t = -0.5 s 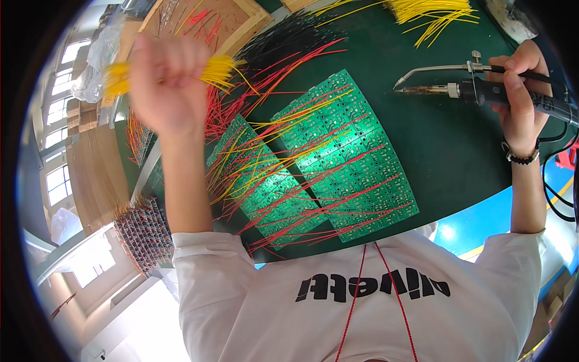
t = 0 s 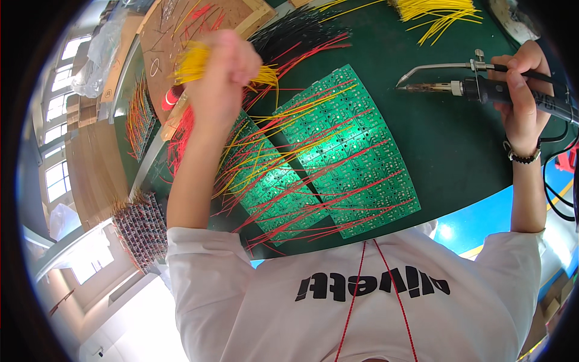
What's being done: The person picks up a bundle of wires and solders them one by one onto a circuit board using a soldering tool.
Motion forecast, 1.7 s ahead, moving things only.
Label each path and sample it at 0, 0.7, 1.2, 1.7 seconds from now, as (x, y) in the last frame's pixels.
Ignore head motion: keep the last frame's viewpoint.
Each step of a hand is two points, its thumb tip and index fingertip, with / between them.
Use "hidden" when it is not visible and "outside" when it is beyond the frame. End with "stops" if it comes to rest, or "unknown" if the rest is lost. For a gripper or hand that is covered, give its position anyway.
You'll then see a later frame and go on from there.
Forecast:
bundle of yellow wires: (224, 69) (233, 60) (196, 82) (197, 71)
left hand: (193, 28)/(210, 70) (225, 23)/(247, 47) (155, 59)/(206, 60) (159, 45)/(199, 52)

